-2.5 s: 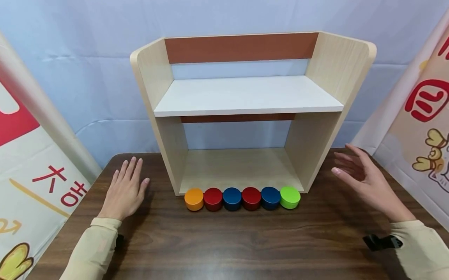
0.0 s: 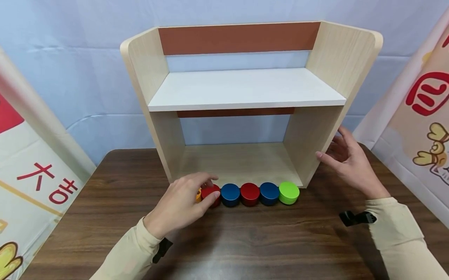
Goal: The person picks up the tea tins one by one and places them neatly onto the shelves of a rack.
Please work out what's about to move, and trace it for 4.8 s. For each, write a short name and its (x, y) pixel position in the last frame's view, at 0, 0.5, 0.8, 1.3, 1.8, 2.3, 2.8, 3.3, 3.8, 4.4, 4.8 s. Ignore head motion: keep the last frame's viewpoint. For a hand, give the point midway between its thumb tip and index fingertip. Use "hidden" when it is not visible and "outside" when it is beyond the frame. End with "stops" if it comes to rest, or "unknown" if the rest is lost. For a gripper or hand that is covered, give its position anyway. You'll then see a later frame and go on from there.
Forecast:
left hand: (224, 187) (225, 188) (223, 187) (222, 187) (221, 187) (218, 185) (206, 177) (199, 183) (198, 188) (196, 193) (196, 195)
right hand: (328, 139) (332, 138) (339, 137) stops

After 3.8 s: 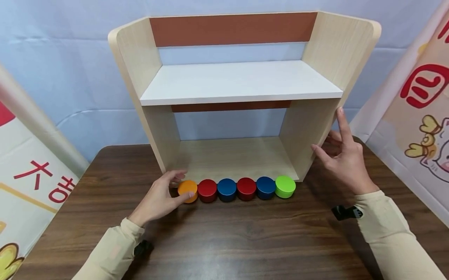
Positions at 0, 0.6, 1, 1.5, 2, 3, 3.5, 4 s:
orange round tea tin: (188, 191) (189, 192) (189, 192) (188, 192) (187, 190) (210, 189) (244, 161) (267, 112)
left hand: (196, 183) (194, 189) (195, 191) (195, 191) (193, 189) (214, 187) (242, 161) (269, 112)

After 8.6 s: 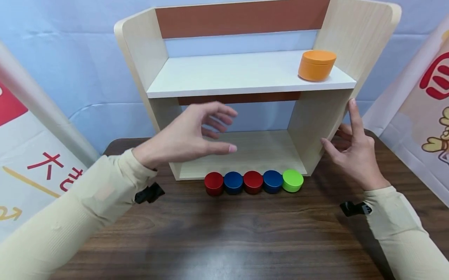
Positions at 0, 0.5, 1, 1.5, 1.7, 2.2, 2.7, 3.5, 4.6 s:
red round tea tin: (214, 184) (214, 184) (214, 184) (214, 183) (214, 183) (214, 183) (213, 183) (221, 166) (261, 85)
left hand: (241, 133) (225, 164) (225, 177) (224, 181) (223, 181) (221, 182) (222, 181) (230, 167) (271, 87)

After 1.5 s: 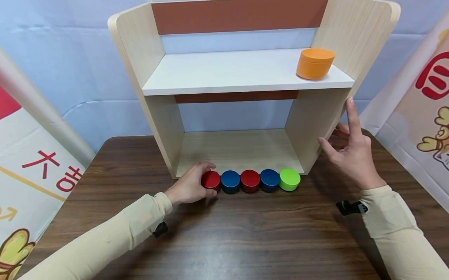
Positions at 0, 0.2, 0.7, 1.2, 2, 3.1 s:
red round tea tin: (211, 182) (211, 182) (211, 182) (210, 182) (218, 165) (257, 84)
left hand: (222, 180) (220, 180) (219, 181) (219, 180) (227, 166) (268, 86)

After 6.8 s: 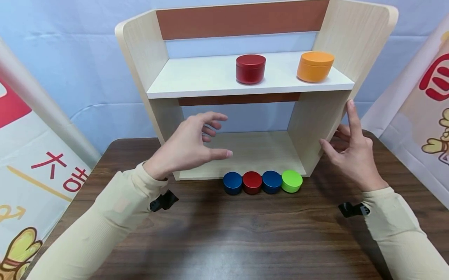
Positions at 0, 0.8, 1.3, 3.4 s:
blue round tea tin: (233, 183) (233, 183) (233, 182) (196, 106)
left hand: (234, 137) (238, 174) (241, 181) (211, 108)

